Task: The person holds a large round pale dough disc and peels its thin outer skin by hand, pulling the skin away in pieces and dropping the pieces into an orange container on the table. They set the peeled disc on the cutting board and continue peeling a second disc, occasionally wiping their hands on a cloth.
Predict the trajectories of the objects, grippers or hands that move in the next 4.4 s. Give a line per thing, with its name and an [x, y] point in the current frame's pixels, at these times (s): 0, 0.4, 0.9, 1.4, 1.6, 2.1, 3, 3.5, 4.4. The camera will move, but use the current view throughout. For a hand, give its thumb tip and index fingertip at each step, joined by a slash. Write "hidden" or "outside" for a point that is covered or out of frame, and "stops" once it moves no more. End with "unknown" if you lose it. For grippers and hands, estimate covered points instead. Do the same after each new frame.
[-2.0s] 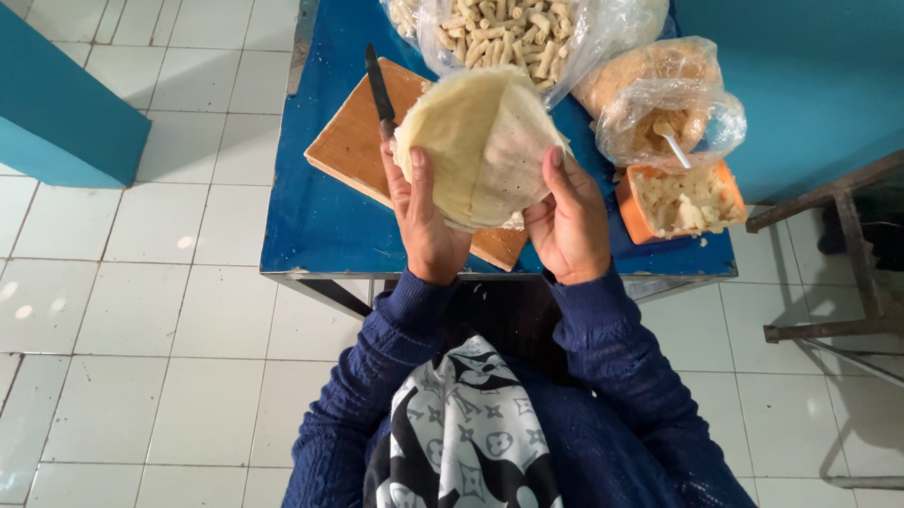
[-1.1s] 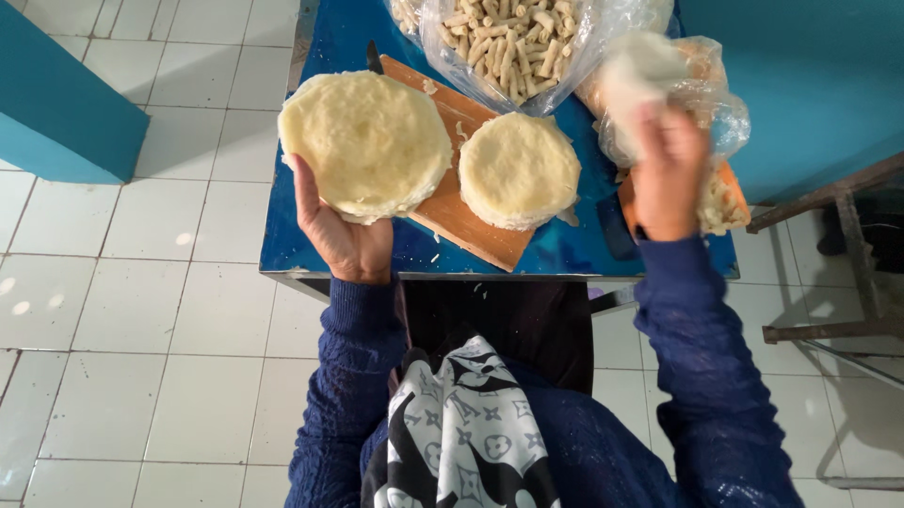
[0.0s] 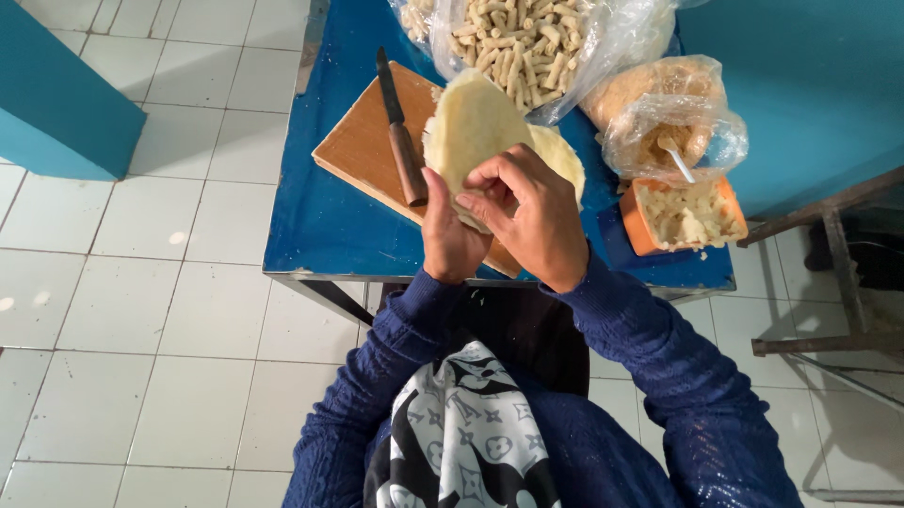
stack of round dough wrappers: [475, 134] [480, 138] [467, 146] [483, 156] [477, 158] [459, 173] [387, 176] [448, 158] [460, 160]
thin dough sheet: hidden hidden [503, 152] [527, 154] [524, 161] [555, 189] [527, 182] [534, 164] hidden
left hand: [422, 168]/[479, 143] [439, 174]/[471, 137] [456, 180]/[460, 149] [474, 182]/[477, 151] [456, 171]/[468, 139] [413, 162]/[440, 140] [332, 185]/[354, 156] [388, 171]/[429, 138] [421, 158]/[437, 124]
right hand: [459, 199]/[478, 180] [486, 175]/[489, 176] [542, 147]/[525, 149] [541, 149]/[521, 130] [554, 157]/[535, 137] [609, 192]/[585, 178] [526, 221]/[517, 195] [506, 204]/[501, 183] [539, 143]/[524, 139]

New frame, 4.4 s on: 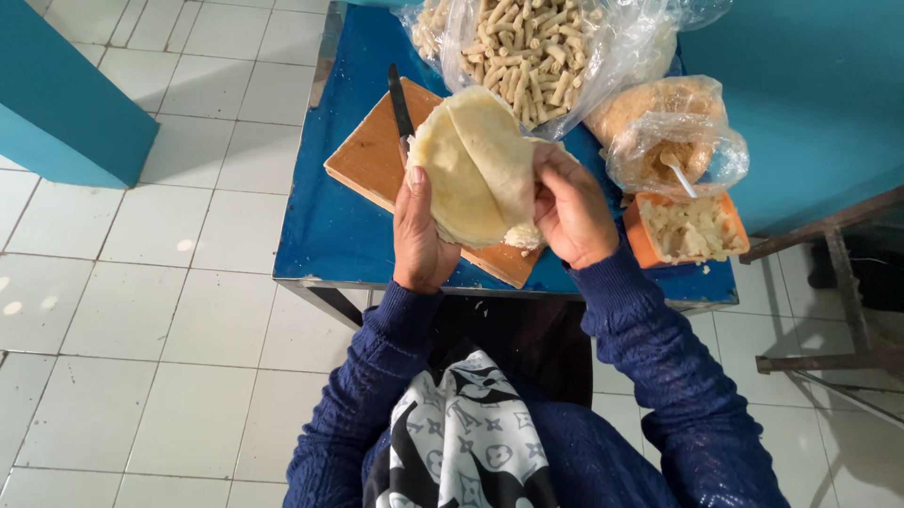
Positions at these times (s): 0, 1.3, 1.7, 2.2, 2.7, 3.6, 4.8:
stack of round dough wrappers: [459, 169] [394, 166] [382, 169] [448, 167] [480, 167] [497, 169] [501, 171]
thin dough sheet: [501, 155] [563, 120] [525, 197] [517, 207] hidden hidden hidden
left hand: [417, 166]/[435, 132] [336, 175]/[363, 147] [326, 188]/[354, 156] [391, 183]/[434, 152] [444, 201]/[477, 172] [490, 227]/[484, 170] [495, 223]/[498, 180]
right hand: [543, 153]/[527, 149] [585, 167]/[575, 147] [529, 240]/[509, 212] [526, 216]/[518, 187] [483, 216]/[481, 210] [501, 224]/[497, 221] [494, 217]/[517, 185]

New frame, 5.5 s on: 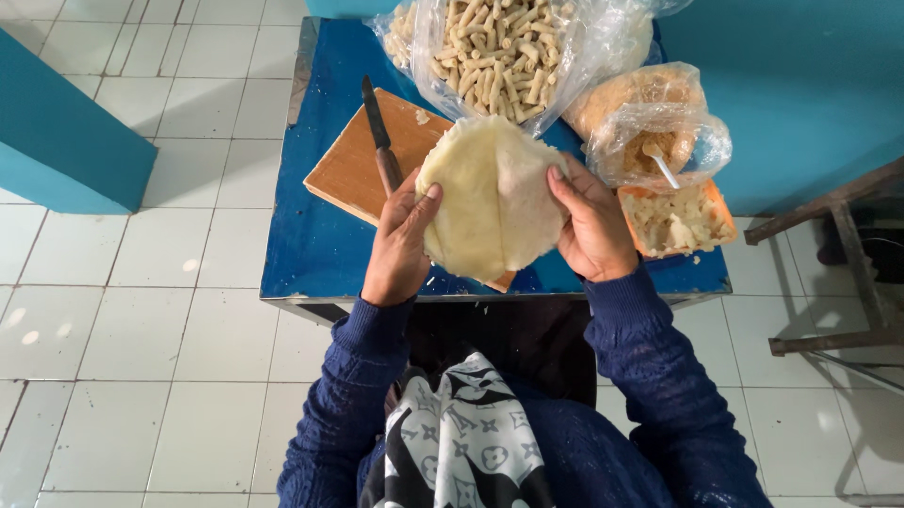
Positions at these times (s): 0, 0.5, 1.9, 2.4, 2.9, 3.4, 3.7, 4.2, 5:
stack of round dough wrappers: [469, 195] [443, 204] [416, 171] [465, 136] [487, 157] [508, 162] [506, 181] [490, 182] [493, 175]
thin dough sheet: [531, 198] [545, 212] [524, 192] [507, 218] [507, 218] hidden hidden hidden hidden
left hand: [435, 189]/[452, 162] [391, 183]/[411, 166] [368, 191]/[376, 154] [468, 170]/[466, 161] [497, 187]/[491, 172] [518, 203]/[508, 164] [513, 202]/[505, 199] [491, 202]/[492, 197] [491, 209]/[480, 206]
right hand: [557, 175]/[537, 155] [609, 204]/[589, 186] [484, 229]/[478, 169] [483, 201]/[499, 176] [511, 192]/[515, 178] [523, 179]/[529, 175] [525, 185]/[523, 198] [555, 178]/[543, 187] [531, 181]/[542, 181]

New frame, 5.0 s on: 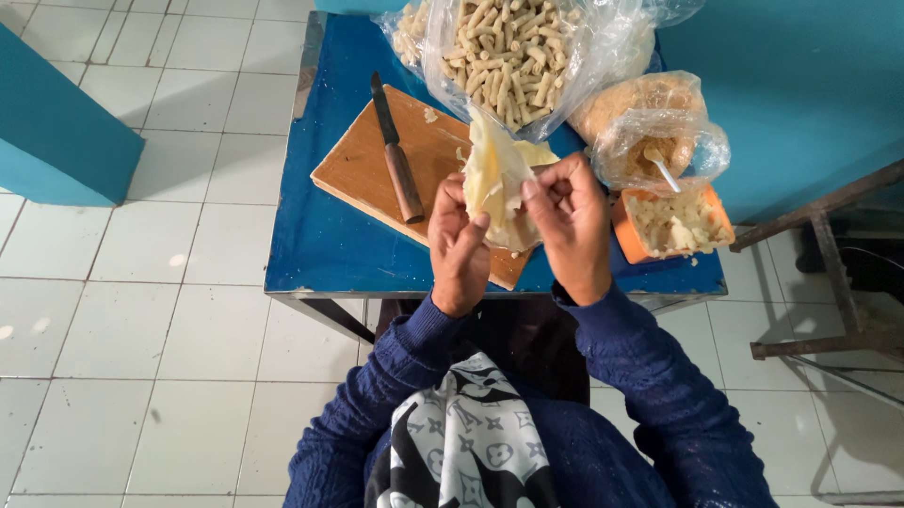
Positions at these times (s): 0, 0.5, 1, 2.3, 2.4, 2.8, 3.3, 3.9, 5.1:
stack of round dough wrappers: [489, 175] [484, 180] [489, 191] [458, 195] [453, 189] [419, 175] [339, 184] [368, 191] [470, 162]
thin dough sheet: [520, 190] [519, 195] [524, 198] [533, 193] [529, 198] [516, 204] [560, 120] [519, 193] [559, 182]
left hand: [487, 209]/[476, 206] [479, 179]/[488, 159] [494, 181]/[479, 166] [429, 178]/[419, 158] [421, 179]/[414, 147] [379, 170]/[379, 138] [280, 202]/[298, 166] [314, 198]/[332, 164] [439, 176]/[449, 167]
right hand: [527, 181]/[538, 182] [538, 169]/[519, 155] [543, 160]/[519, 161] [546, 180]/[532, 169] [548, 171]/[537, 172] [561, 197]/[537, 183] [565, 161]/[557, 142] [523, 242]/[509, 201] [466, 183]/[478, 166]

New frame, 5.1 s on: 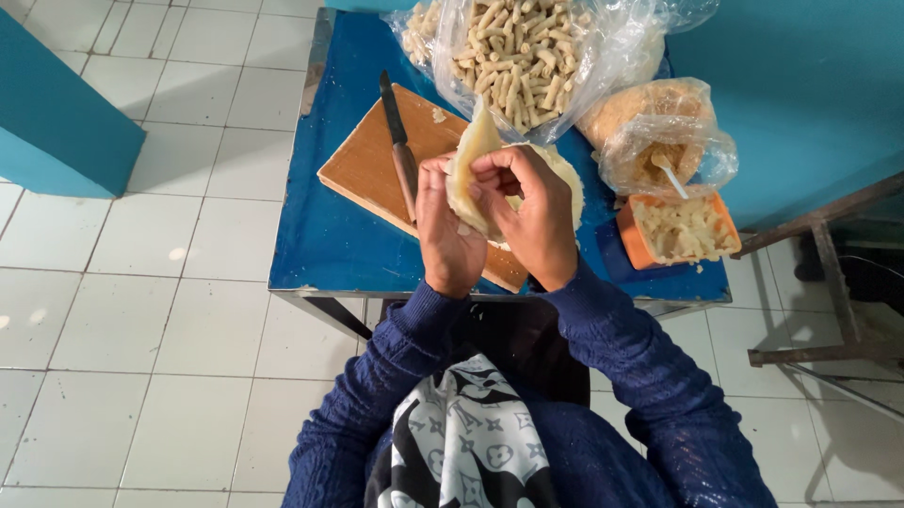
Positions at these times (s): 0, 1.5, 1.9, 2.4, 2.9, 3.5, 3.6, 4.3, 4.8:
stack of round dough wrappers: [473, 162] [477, 170] [462, 184] [434, 193] [351, 191] [391, 180] [423, 173] [502, 158] [513, 163]
thin dough sheet: hidden [505, 171] [523, 187] [540, 206] [515, 189] [523, 196] [537, 182] hidden hidden
left hand: [442, 176]/[452, 168] [446, 158]/[452, 157] [408, 157]/[414, 160] [364, 163]/[381, 164] [279, 188]/[292, 163] [325, 178]/[346, 154] [358, 165]/[382, 141] [456, 179]/[471, 169] [479, 184]/[498, 165]
right hand: [470, 183]/[482, 166] [519, 159]/[503, 165] [536, 167]/[522, 147] [578, 196]/[560, 179] [535, 208]/[514, 184] [504, 236]/[500, 180] [478, 251]/[478, 191] [496, 203]/[497, 190] [497, 215]/[514, 185]

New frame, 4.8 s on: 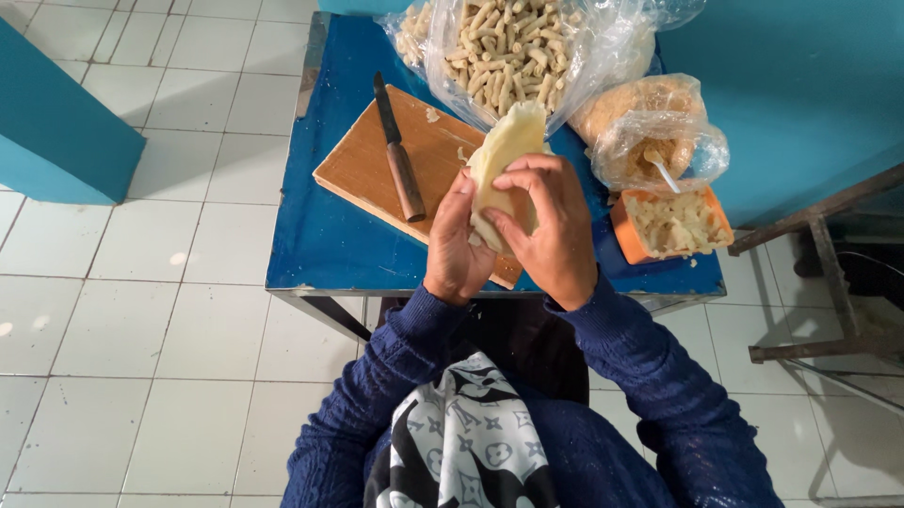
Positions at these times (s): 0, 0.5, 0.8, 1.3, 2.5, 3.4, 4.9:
stack of round dough wrappers: [503, 162] [506, 162] [507, 163] [490, 170] [430, 173] [397, 170] [468, 181]
thin dough sheet: hidden hidden hidden [525, 161] [537, 205] [523, 189] [538, 186]
left hand: [470, 184]/[489, 164] [490, 195]/[490, 199] [495, 195]/[494, 195] [452, 180]/[458, 180] [354, 165]/[375, 152] [342, 165]/[370, 139] [467, 187]/[464, 176]
right hand: [488, 213]/[504, 183] [502, 209]/[520, 189] [519, 199]/[525, 195] [558, 167]/[535, 161] [600, 190]/[583, 181] [527, 232]/[510, 209] [494, 179]/[483, 161]

